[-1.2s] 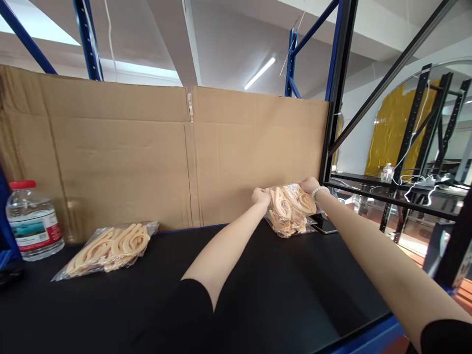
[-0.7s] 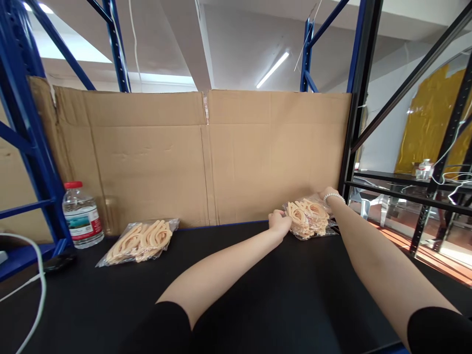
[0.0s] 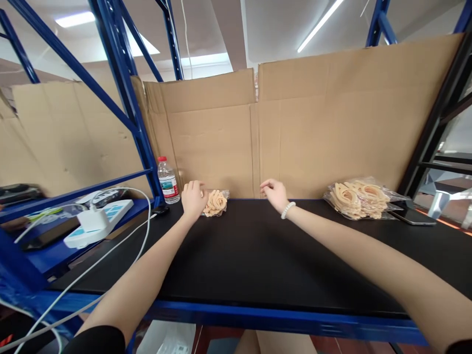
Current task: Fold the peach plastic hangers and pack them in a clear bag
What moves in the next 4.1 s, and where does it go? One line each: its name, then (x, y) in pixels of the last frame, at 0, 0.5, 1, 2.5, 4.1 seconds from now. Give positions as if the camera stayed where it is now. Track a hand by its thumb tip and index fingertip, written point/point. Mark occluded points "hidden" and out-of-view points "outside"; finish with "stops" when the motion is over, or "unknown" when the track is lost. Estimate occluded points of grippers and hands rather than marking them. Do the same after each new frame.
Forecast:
clear bag of peach hangers: (213, 202) (207, 203) (205, 203) (259, 219) (276, 219)
left hand: (205, 191)/(206, 185) (195, 197)/(191, 194) (196, 193)/(194, 193) (245, 220)/(245, 218) unknown
right hand: (259, 184)/(260, 186) (217, 196)/(219, 199) (214, 195)/(217, 196) (276, 222)/(275, 222) (308, 228)/(292, 216)

